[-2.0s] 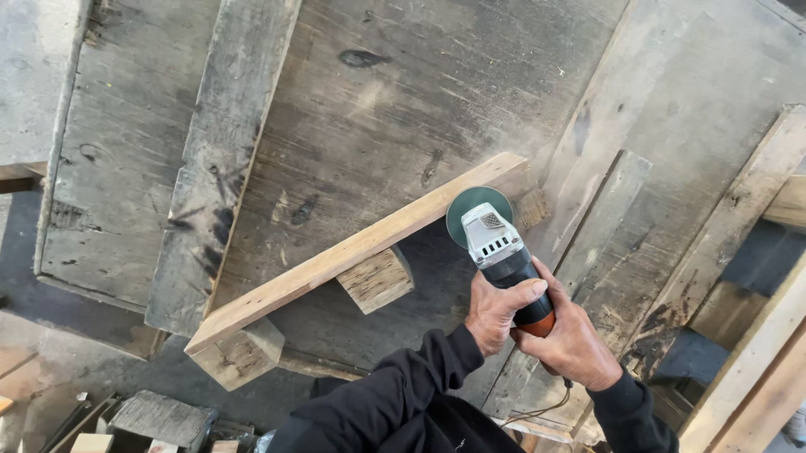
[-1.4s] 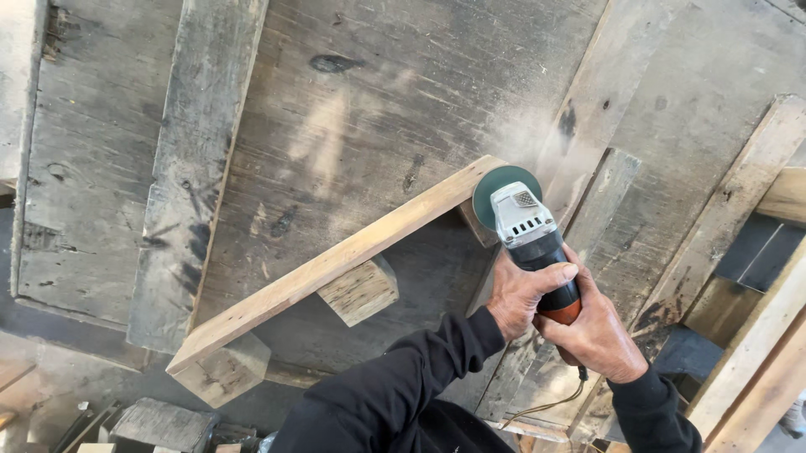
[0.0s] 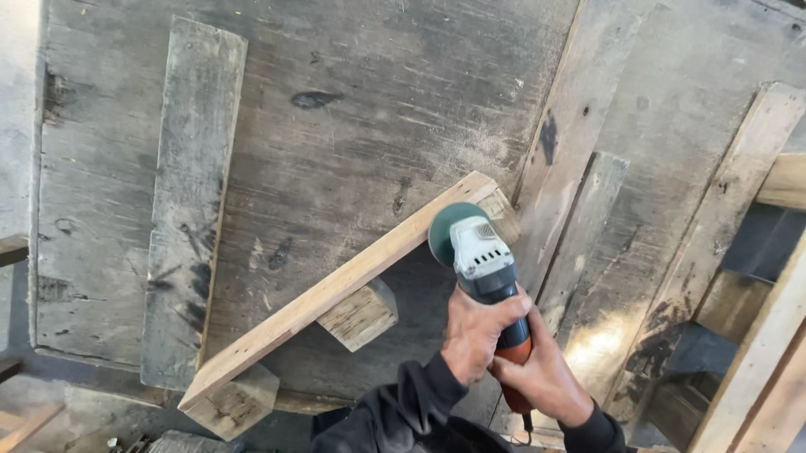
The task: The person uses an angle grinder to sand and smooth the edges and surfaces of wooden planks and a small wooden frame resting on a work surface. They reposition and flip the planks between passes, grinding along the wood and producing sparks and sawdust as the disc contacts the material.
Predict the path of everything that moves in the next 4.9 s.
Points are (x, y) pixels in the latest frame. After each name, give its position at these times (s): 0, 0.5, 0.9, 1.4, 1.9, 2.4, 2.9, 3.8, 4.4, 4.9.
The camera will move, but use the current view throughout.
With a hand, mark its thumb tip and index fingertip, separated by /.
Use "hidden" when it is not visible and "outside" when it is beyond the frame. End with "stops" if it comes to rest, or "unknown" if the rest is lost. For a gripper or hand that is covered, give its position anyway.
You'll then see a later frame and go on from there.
angle grinder with green disc: (489, 281) (500, 295) (492, 300) (506, 311) (523, 287) (521, 272) (514, 282) (502, 289) (507, 304) (514, 312)
left hand: (524, 299)/(512, 279) (531, 317)/(522, 296) (526, 326)/(517, 306) (542, 327)/(531, 302) (558, 316)/(545, 296) (555, 306)/(547, 291) (549, 304)/(538, 282) (537, 313)/(530, 295) (538, 327)/(530, 307) (545, 341)/(532, 313)
right hand: (488, 355)/(510, 290) (496, 368)/(524, 299) (492, 374)/(520, 304) (505, 379)/(528, 315) (511, 365)/(531, 316) (512, 357)/(530, 307) (509, 356)/(533, 295) (495, 357)/(525, 294) (494, 376)/(525, 313) (499, 383)/(528, 319)

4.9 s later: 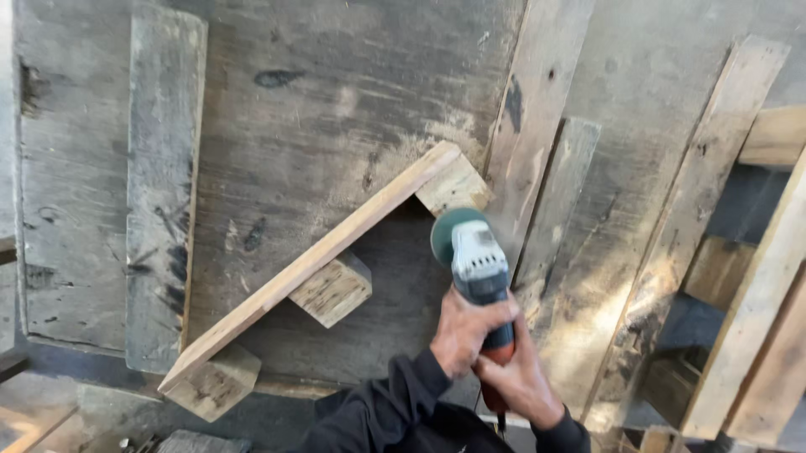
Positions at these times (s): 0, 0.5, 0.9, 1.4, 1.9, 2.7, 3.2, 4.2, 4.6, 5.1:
angle grinder with green disc: (484, 282) (490, 268) (496, 261) (488, 275) (491, 269) (474, 285) (487, 300) (479, 299) (494, 284) (489, 259)
left hand: (511, 306)/(500, 281) (523, 293)/(513, 279) (528, 293)/(520, 281) (522, 294)/(510, 274) (522, 289)/(512, 269) (503, 305)/(493, 283) (512, 324)/(504, 304) (513, 309)/(495, 282) (526, 305)/(520, 292) (521, 281)/(506, 259)
right hand: (472, 353)/(502, 290) (481, 344)/(501, 285) (487, 343)/(504, 287) (481, 345)/(502, 283) (482, 340)/(503, 280) (471, 357)/(497, 279) (484, 374)/(504, 319) (484, 361)/(500, 295) (495, 360)/(515, 290) (493, 337)/(507, 280)

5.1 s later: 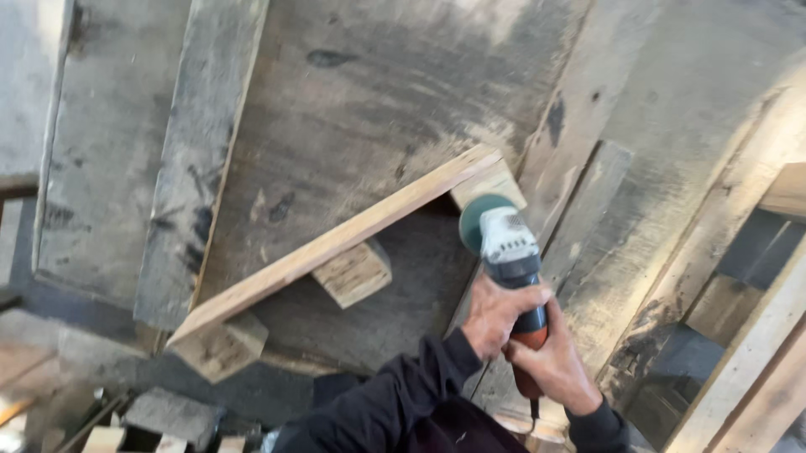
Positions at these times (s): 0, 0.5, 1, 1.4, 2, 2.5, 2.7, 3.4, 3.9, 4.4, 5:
angle grinder with green disc: (513, 264) (430, 308) (372, 332) (461, 310) (484, 287) (535, 288) (512, 275) (437, 263) (302, 348) (201, 404) (234, 379)
left hand: (545, 290)/(531, 267) (454, 340)/(442, 310) (392, 358)/(391, 331) (477, 346)/(475, 323) (507, 317)/(497, 286) (552, 322)/(547, 301) (535, 311)/(527, 288) (462, 289)/(461, 266) (315, 378)/(323, 350) (205, 435)/(221, 399) (238, 408)/(258, 377)
right hand: (504, 340)/(524, 287) (434, 383)/(452, 316) (373, 411)/(404, 331) (435, 378)/(471, 328) (464, 345)/(499, 295) (503, 346)/(528, 312) (490, 341)/(516, 304) (440, 339)/(454, 283) (314, 425)/(335, 343) outside/(238, 392) outside/(271, 367)

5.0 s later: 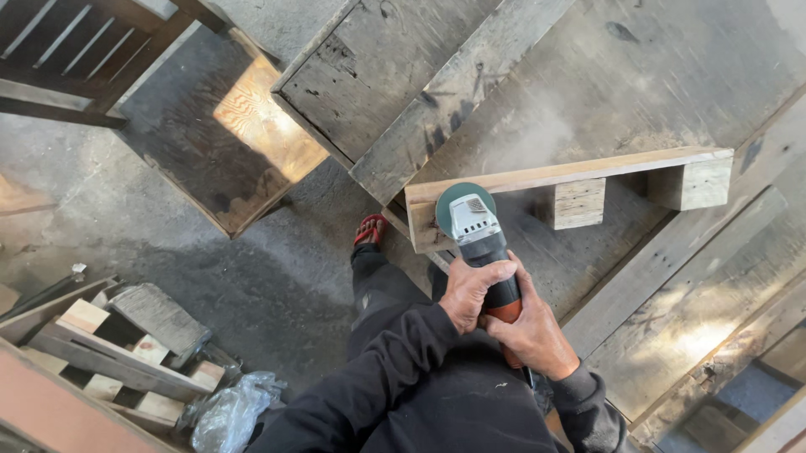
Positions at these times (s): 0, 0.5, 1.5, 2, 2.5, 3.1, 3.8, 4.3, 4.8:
angle grinder with green disc: (484, 248) (532, 241) (444, 254) (481, 253) (449, 267) (451, 281) (461, 289) (460, 283) (457, 284)
left hand: (509, 267)/(505, 254) (558, 263)/(551, 251) (467, 272)/(467, 260) (501, 274)/(500, 264) (473, 295)/(467, 278) (475, 308)/(471, 292) (483, 312)/(478, 293) stops
right hand: (488, 321)/(513, 251) (524, 311)/(555, 252) (452, 329)/(477, 255) (473, 324)/(503, 265) (453, 344)/(472, 286) (456, 356)/(477, 294) (458, 354)/(479, 302) (453, 354)/(475, 311) (449, 356)/(477, 304)

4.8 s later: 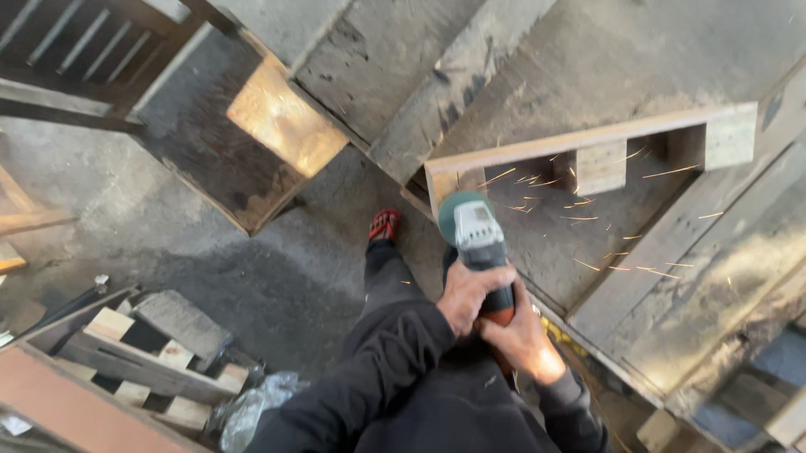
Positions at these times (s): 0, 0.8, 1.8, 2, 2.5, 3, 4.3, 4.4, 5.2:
angle grinder with green disc: (482, 254) (498, 256) (494, 249) (491, 236) (491, 236) (502, 235) (482, 221) (503, 215) (484, 272)
left hand: (508, 280)/(502, 266) (525, 270)/(516, 256) (522, 262)/(518, 252) (517, 259)/(515, 250) (516, 254)/(512, 243) (528, 252)/(521, 240) (509, 238)/(505, 226) (531, 232)/(526, 221) (507, 295)/(503, 277)
right hand: (479, 327)/(503, 276) (492, 321)/(518, 271) (495, 315)/(520, 254) (492, 310)/(515, 254) (492, 306)/(513, 253) (500, 303)/(517, 256) (494, 294)/(516, 223) (511, 286)/(534, 217) (474, 336)/(502, 279)

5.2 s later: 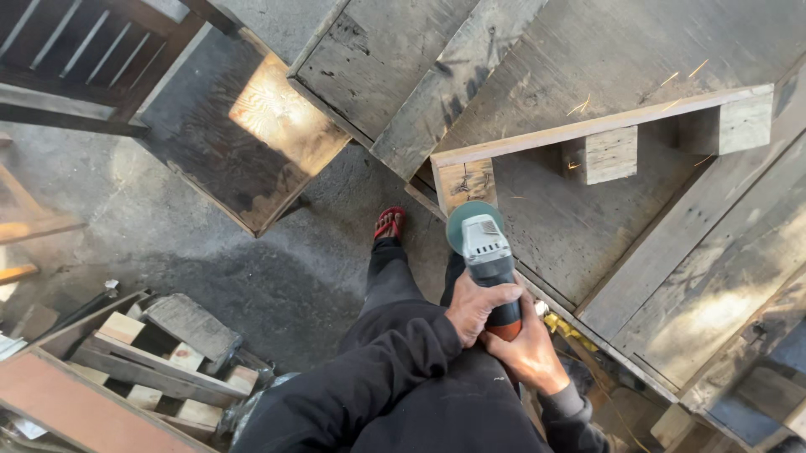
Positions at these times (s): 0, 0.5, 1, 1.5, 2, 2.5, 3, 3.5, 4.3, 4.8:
angle grinder with green disc: (491, 268) (504, 263) (523, 257) (512, 255) (508, 247) (512, 243) (516, 237) (511, 237) (507, 234) (510, 245)
left hand: (515, 290)/(511, 273) (530, 284)/(521, 264) (548, 279)/(539, 261) (538, 277)/(535, 267) (533, 272)/(531, 267) (529, 257)/(528, 246) (544, 258)/(537, 251) (540, 257)/(533, 248) stops
right hand: (483, 333)/(510, 274) (500, 327)/(528, 265) (517, 323)/(545, 260) (507, 323)/(536, 262) (499, 322)/(522, 270) (513, 311)/(531, 247) (511, 310)/(533, 258) (513, 312)/(532, 257) (506, 311)/(522, 255) (511, 314)/(526, 250)

